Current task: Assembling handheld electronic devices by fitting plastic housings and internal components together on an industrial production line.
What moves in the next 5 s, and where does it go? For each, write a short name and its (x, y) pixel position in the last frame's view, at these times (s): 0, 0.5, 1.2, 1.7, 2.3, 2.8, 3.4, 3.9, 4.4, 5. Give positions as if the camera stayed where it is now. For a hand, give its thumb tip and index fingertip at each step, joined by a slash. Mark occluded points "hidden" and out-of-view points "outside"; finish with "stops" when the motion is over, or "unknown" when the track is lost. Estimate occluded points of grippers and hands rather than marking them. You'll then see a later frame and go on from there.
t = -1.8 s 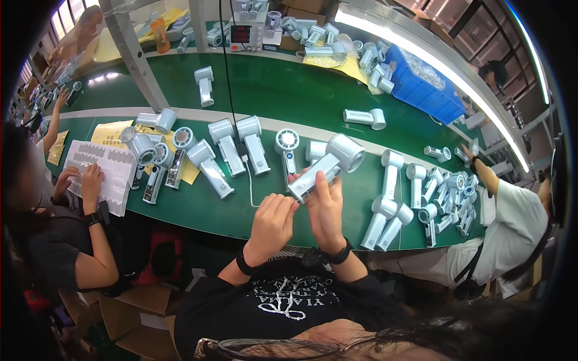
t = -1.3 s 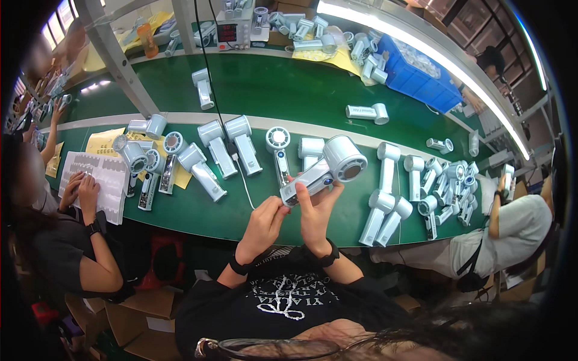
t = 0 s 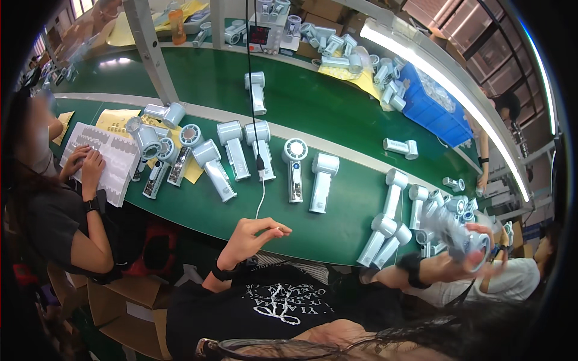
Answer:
light blue handheld fan: (456, 236) (402, 158) (423, 138) stops
light blue handheld fan: (256, 91) (256, 91) (301, 127) (354, 149) (303, 147) (304, 138) (318, 149) (321, 192) (471, 257) (465, 236)
white charging cable: (262, 200) (262, 211) (269, 221) (273, 204) (242, 188) (239, 178) (244, 182) (257, 186) (264, 192) (259, 185)
left hand: (280, 231)/(283, 232) (293, 256)/(295, 255) (294, 259)/(297, 258) (306, 232)/(306, 229) (290, 193)/(287, 194) (283, 188)/(281, 189) (302, 196)/(291, 194) (268, 217)/(275, 219) (262, 221)/(265, 229) (267, 216)/(268, 224)
right hand: (484, 248)/(510, 246) (424, 142)/(440, 116) (293, 135)/(310, 129) (353, 153)/(343, 150) (300, 151)/(296, 146) (290, 149)/(308, 135) (313, 159)/(311, 148) (318, 215)/(377, 166) (472, 269)/(485, 210) (470, 223)/(477, 146)

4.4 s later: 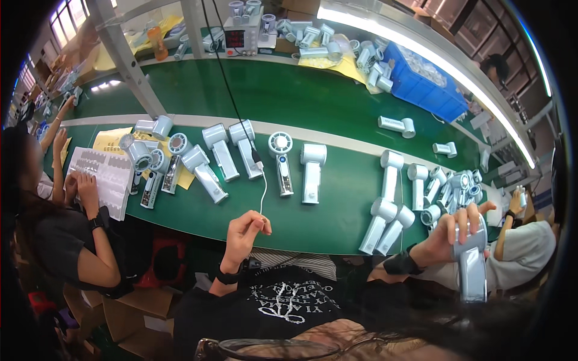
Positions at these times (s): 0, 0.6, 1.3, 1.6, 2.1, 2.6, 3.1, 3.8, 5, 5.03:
light blue handheld fan: (471, 255) (467, 234) (418, 138) stops
light blue handheld fan: (312, 171) (312, 171) (312, 171) (312, 171) (362, 188) (351, 144) (366, 177) (365, 222) (355, 244) (355, 246)
white charging cable: (265, 191) (260, 185) (266, 186) (270, 188) (265, 188) (267, 186) (274, 183) (264, 193) (271, 184) (271, 184)
left hand: (263, 220)/(266, 229) (268, 216)/(269, 224) (271, 218)/(271, 226) (277, 222)/(277, 229) (278, 222)/(278, 223) (273, 219)/(274, 223) (295, 207)/(296, 211) (304, 220)/(302, 219) (275, 215)/(270, 225) (275, 215)/(269, 226)
right hand: (472, 269)/(485, 209) (470, 222)/(477, 146) (332, 124)/(344, 92) (329, 155)/(312, 144) (372, 197)/(375, 161) (359, 142)/(358, 133) (382, 171)/(374, 146) (370, 215)/(376, 176) (328, 247)/(375, 224) (327, 249)/(370, 227)

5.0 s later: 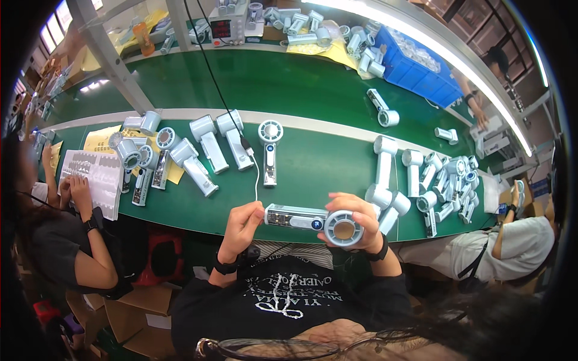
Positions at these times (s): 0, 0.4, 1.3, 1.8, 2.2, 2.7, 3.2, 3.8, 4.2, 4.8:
light blue handheld fan: (315, 222) (433, 217) (323, 85) (369, 92) stops
light blue handheld fan: (270, 151) (270, 151) (270, 151) (277, 152) (316, 184) (334, 200) (329, 204) (323, 205) (323, 212) (459, 230)
white charging cable: (257, 180) (254, 177) (248, 172) (247, 176) (251, 172) (252, 184) (251, 184) (259, 174) (258, 175) (255, 172)
left hand: (263, 209)/(260, 221) (245, 199)/(246, 211) (246, 203)/(249, 204) (249, 206)/(251, 205) (271, 200)/(274, 199) (287, 218)/(286, 216) (283, 222)/(283, 218) (273, 207)/(274, 202) (273, 209)/(275, 211) (256, 201)/(257, 211)
right hand: (316, 239)/(352, 211) (488, 245)/(496, 208) (332, 81)/(354, 72) (298, 148)/(281, 123) (333, 185)/(349, 151) (344, 201)/(373, 173) (338, 207)/(365, 179) (330, 211)/(361, 184) (324, 231)/(358, 187) (496, 271)/(505, 196)

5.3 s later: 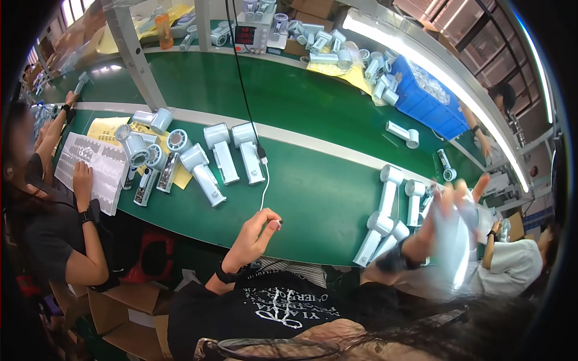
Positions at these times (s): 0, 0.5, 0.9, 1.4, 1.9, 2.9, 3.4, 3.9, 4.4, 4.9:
light blue handheld fan: (452, 242) (343, 119) (414, 152) stops
light blue handheld fan: (373, 237) (373, 237) (373, 237) (369, 229) (352, 228) (337, 226) (331, 235) (337, 246) (413, 231) (422, 287)
white charging cable: (266, 186) (266, 188) (268, 197) (273, 205) (274, 205) (267, 195) (270, 195) (268, 199) (268, 188) (265, 188)
left hand: (274, 221)/(275, 223) (267, 227)/(269, 228) (283, 238)/(284, 238) (304, 248)/(303, 244) (315, 242)/(312, 238) (291, 235)/(292, 232) (283, 237)/(285, 238) (291, 236)/(288, 242) (272, 226)/(267, 233) (269, 223)/(266, 231)
right hand: (461, 226)/(481, 170) (358, 104)/(376, 105) (382, 226)/(386, 199) (376, 225)/(386, 205) (369, 216)/(369, 203) (350, 225)/(362, 208) (339, 248)/(363, 215) (334, 253)/(370, 237) (414, 224)/(404, 203) (426, 282)/(462, 232)

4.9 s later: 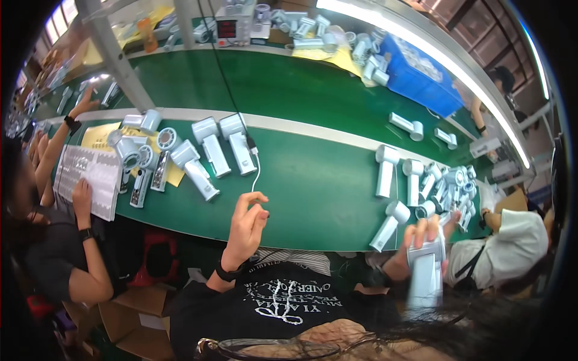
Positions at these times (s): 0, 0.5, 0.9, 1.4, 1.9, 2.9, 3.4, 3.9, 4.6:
light blue handheld fan: (426, 271) (343, 93) (424, 132) stops
light blue handheld fan: (386, 169) (386, 169) (386, 170) (386, 171) (365, 185) (324, 205) (323, 219) (332, 224) (475, 258)
white charging cable: (257, 174) (254, 173) (259, 172) (261, 177) (264, 185) (251, 183) (250, 190) (247, 196) (242, 190)
left hand: (263, 210)/(261, 218) (264, 209)/(264, 217) (258, 207)/(260, 215) (281, 217)/(278, 224) (307, 219)/(303, 216) (273, 215)/(267, 220) (273, 226)/(268, 232) (296, 236)/(298, 212) (272, 231)/(269, 235)
right hand: (431, 265)/(467, 211) (355, 84)/(388, 60) (339, 87)/(358, 89) (389, 170)/(384, 146) (383, 179)/(385, 161) (342, 217)/(354, 181) (329, 228)/(351, 191) (327, 232)/(349, 200) (486, 265)/(493, 223)

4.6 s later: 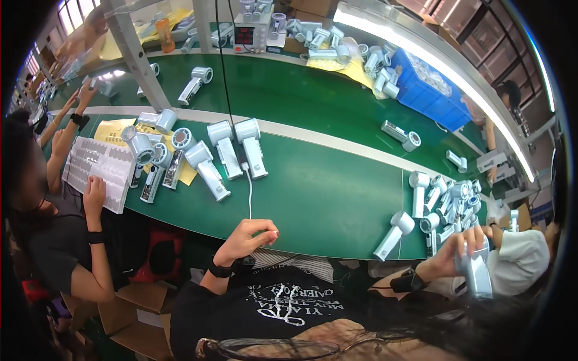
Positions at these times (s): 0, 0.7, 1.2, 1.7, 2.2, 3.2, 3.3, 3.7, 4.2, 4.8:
light blue handheld fan: (475, 264) (331, 104) (394, 112) stops
light blue handheld fan: (395, 235) (395, 235) (395, 235) (398, 218) (352, 210) (323, 217) (324, 218) (333, 222) (450, 243) (366, 114)
white charging cable: (250, 194) (246, 193) (248, 194) (258, 199) (254, 196) (245, 188) (245, 189) (251, 190) (241, 187) (241, 186)
left hand: (278, 234)/(275, 239) (278, 231)/(275, 234) (280, 229)/(282, 230) (300, 229)/(302, 226) (305, 229)/(308, 222) (275, 214)/(273, 221) (274, 213)/(272, 221) (282, 217)/(279, 226) (261, 207)/(262, 218) (266, 207)/(267, 221)
right hand: (487, 272)/(493, 230) (339, 99)/(359, 102) (397, 210)/(405, 189) (395, 216)/(402, 199) (365, 201)/(367, 191) (329, 231)/(353, 198) (327, 231)/(352, 198) (325, 233)/(369, 204) (476, 255)/(504, 242) (376, 106)/(395, 98)

